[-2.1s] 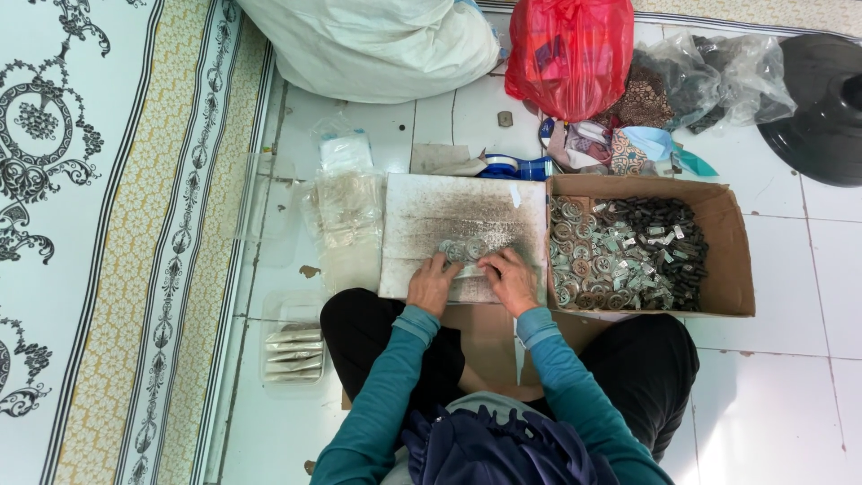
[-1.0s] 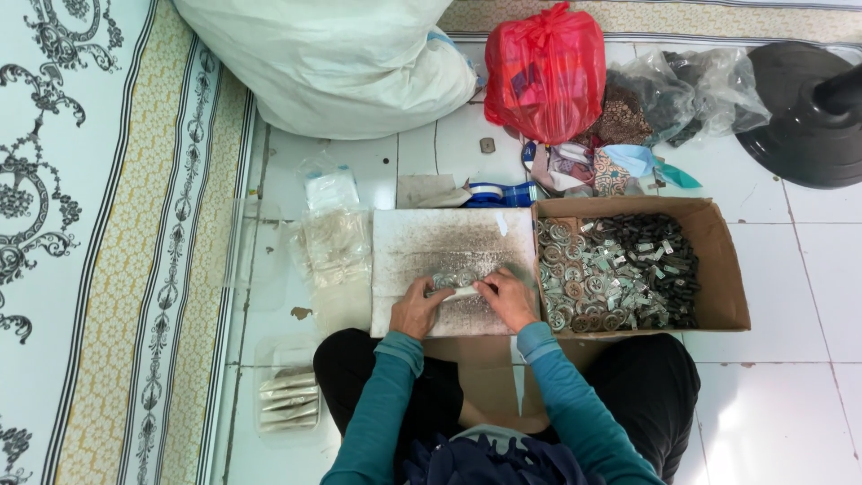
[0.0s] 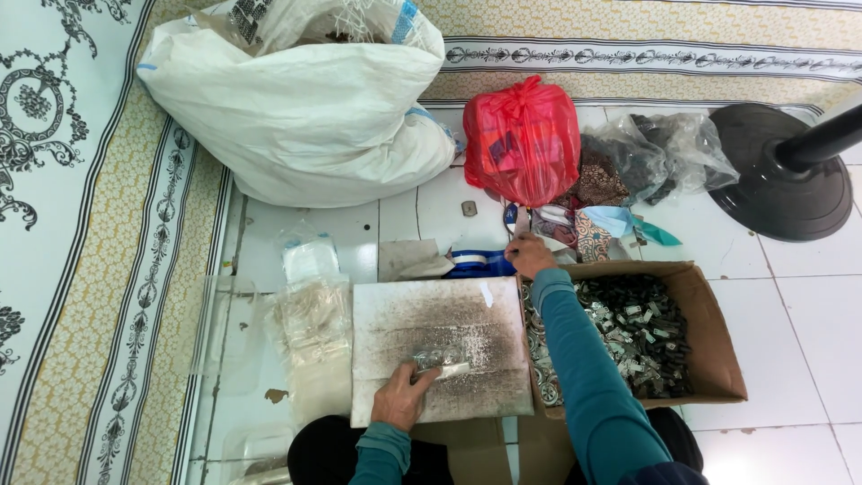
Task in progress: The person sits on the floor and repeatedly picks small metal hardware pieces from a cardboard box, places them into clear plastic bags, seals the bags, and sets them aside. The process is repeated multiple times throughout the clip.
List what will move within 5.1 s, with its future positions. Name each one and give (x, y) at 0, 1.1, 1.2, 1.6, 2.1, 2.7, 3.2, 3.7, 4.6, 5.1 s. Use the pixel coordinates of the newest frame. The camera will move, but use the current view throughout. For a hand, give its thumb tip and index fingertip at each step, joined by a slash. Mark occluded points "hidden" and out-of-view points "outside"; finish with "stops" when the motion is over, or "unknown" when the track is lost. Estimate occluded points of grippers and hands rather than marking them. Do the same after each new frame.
small filled plastic packet: (442, 365) (443, 363) (443, 362) (443, 361) (443, 363) (438, 367) (423, 380) (424, 390) outside outside
left hand: (418, 381)/(435, 369) (416, 380)/(435, 367) (415, 381)/(436, 367) (414, 380)/(435, 367) (415, 380)/(434, 368) (422, 375)/(434, 373) (422, 382)/(427, 384) (432, 388)/(427, 385) outside outside
right hand: (507, 254)/(505, 256) (531, 247)/(533, 234) (534, 249)/(532, 236) (527, 253)/(528, 240) (538, 241)/(534, 225) (456, 359)/(443, 318) (450, 367)/(421, 333) (442, 373)/(447, 312) (262, 483)/(265, 479) (267, 472)/(272, 472)

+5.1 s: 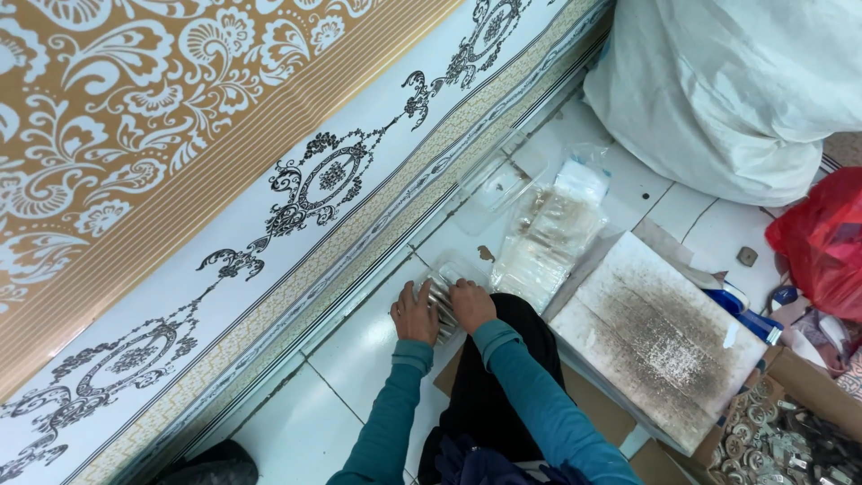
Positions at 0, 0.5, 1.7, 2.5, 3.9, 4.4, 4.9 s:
small filled plastic packet: (443, 283) (459, 288) (539, 330) stops
round metal buckle: hidden hidden hidden (772, 442) (694, 360) stops
round metal buckle: hidden hidden hidden hidden hidden (818, 449) (728, 381)
left hand: (434, 304)/(429, 281) (444, 301)/(447, 286) (732, 449)/(754, 441) (779, 446)/(784, 430) (715, 423)/(724, 405) (791, 429)/(807, 425) (700, 367)/(707, 354)
right hand: (455, 295)/(458, 299) (464, 298)/(463, 287) (778, 458)/(783, 447) (787, 454)/(792, 451) (748, 426)/(755, 422) (815, 445)/(820, 440) (721, 374)/(728, 370)

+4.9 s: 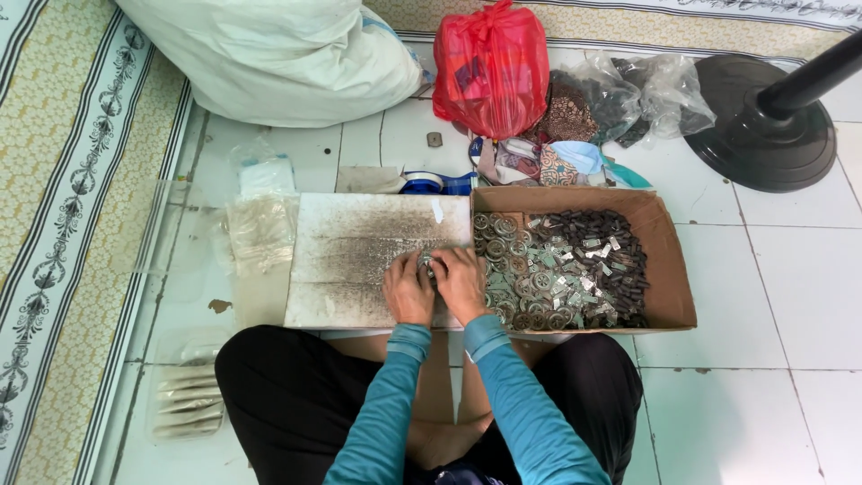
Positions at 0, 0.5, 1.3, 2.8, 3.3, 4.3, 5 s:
round metal buckle: hidden hidden (517, 268) (431, 269) (431, 269) (431, 269) hidden
round metal buckle: hidden hidden hidden hidden hidden (525, 285) (419, 258)
left hand: (424, 268)/(419, 254) (521, 280)/(531, 269) (513, 266)/(521, 252) (515, 313)/(512, 293) (510, 291)/(517, 269) (518, 286)/(522, 284) (408, 262)/(397, 253)
right hand: (431, 263)/(432, 256) (530, 268)/(534, 265) (523, 265)/(525, 260) (533, 296)/(528, 284) (532, 285)/(532, 272) (532, 280)/(530, 271) (433, 257)/(435, 248)

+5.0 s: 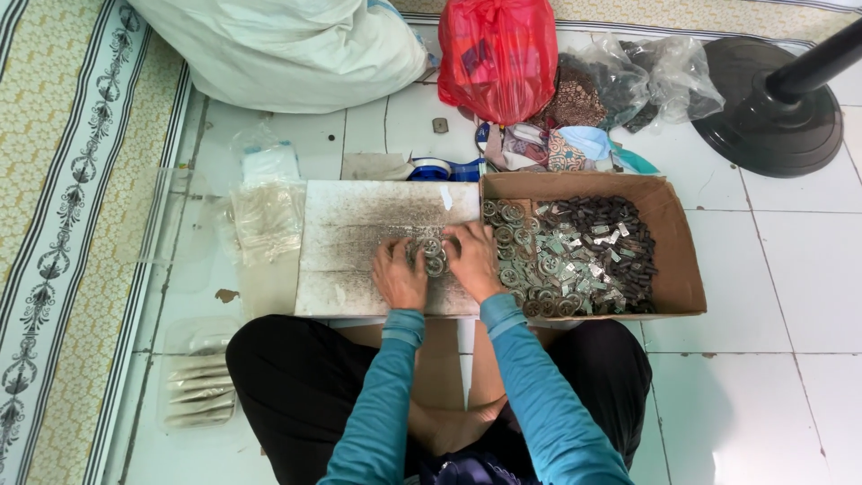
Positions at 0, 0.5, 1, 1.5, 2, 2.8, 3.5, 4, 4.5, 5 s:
round metal buckle: hidden hidden (518, 260) (436, 263) (417, 265) (417, 265) hidden hidden hidden hidden
round metal buckle: hidden hidden hidden hidden hidden (525, 276) (444, 270) (420, 267) stops
left hand: (420, 250)/(409, 240) (517, 278)/(524, 265) (517, 268)/(519, 250) (431, 270)/(431, 254) (507, 282)/(522, 271) (520, 268)/(518, 260) (438, 275)/(433, 272) (499, 278)/(507, 269) (508, 292)/(509, 299) (507, 278)/(508, 279)
right hand: (445, 244)/(447, 235) (530, 267)/(531, 262) (524, 261)/(525, 257) (441, 260)/(439, 253) (521, 269)/(521, 264) (534, 272)/(536, 267) (451, 268)/(452, 259) (525, 266)/(523, 259) (531, 287)/(525, 276) (535, 273)/(537, 274)

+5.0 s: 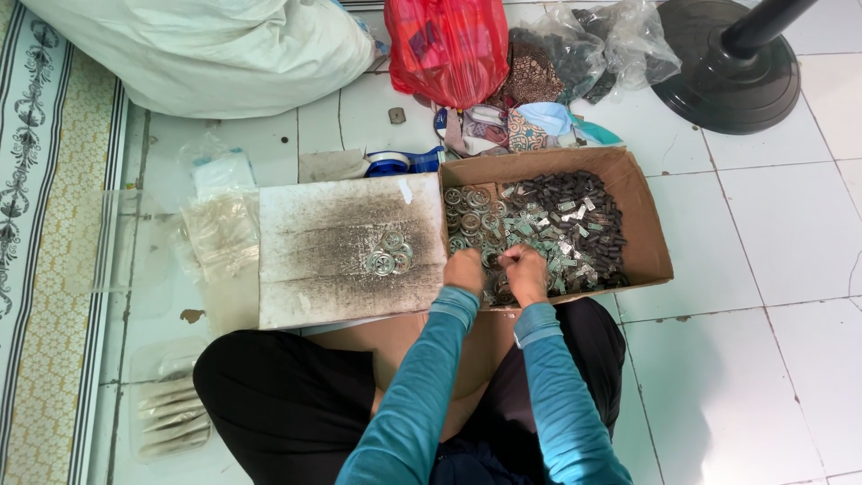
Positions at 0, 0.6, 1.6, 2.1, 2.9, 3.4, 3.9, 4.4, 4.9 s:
round metal buckle: hidden (487, 257) (386, 246) hidden hidden hidden hidden hidden hidden
round metal buckle: hidden hidden hidden hidden (479, 250) (383, 253) hidden hidden hidden
left hand: (475, 265)/(476, 266) (478, 255)/(476, 252) (369, 255)/(360, 244) (485, 265)/(494, 256) (473, 251)/(473, 235) (359, 262)/(359, 243) (235, 272)/(238, 256) (223, 268)/(189, 264) (202, 271)/(204, 272)
right hand: (501, 258)/(503, 258) (496, 253)/(498, 251) (395, 236)/(393, 231) (497, 257)/(494, 249) (490, 245)/(489, 246) (398, 241)/(396, 236) (282, 264)/(274, 258) (252, 282)/(240, 274) (257, 280)/(242, 274)

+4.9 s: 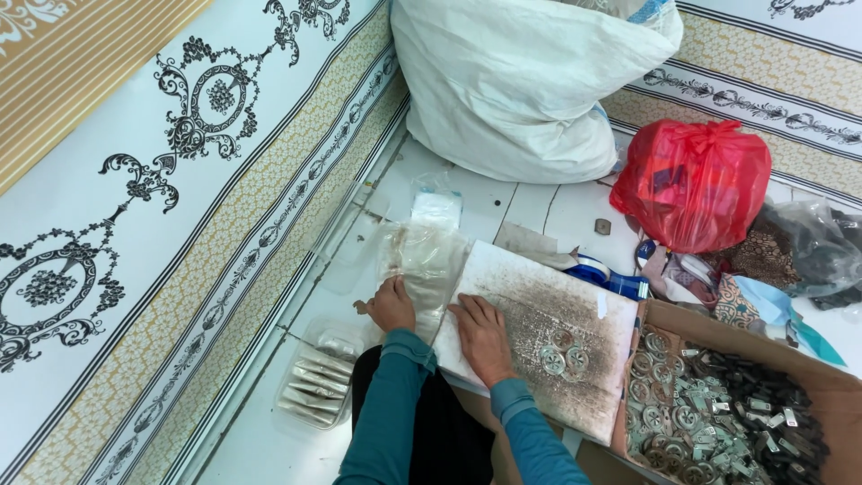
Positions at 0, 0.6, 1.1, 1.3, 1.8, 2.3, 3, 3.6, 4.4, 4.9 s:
clear plastic bag: (422, 260) (447, 286) (526, 354) (537, 352) (554, 382) (575, 362) (586, 356) (576, 391) (616, 388) (571, 384)
round metal buckle: hidden hidden hidden hidden hidden hidden hidden hidden (586, 365) (616, 351)
left hand: (399, 279)/(397, 279) (405, 277)/(412, 277) (503, 344)/(480, 312) (568, 379)/(554, 359) (534, 369)/(541, 362) (546, 342)/(563, 345) (563, 337)/(577, 325) (569, 363)/(586, 341) (564, 368)/(591, 332) (565, 366)/(578, 346)
right hand: (458, 318)/(449, 307) (482, 325)/(492, 292) (547, 363)/(548, 368) (544, 379)/(549, 384) (591, 367)/(589, 361) (579, 341)/(579, 335) (599, 337)/(599, 319) (568, 370)/(571, 359) (588, 357)/(596, 346) (630, 354)/(633, 343)

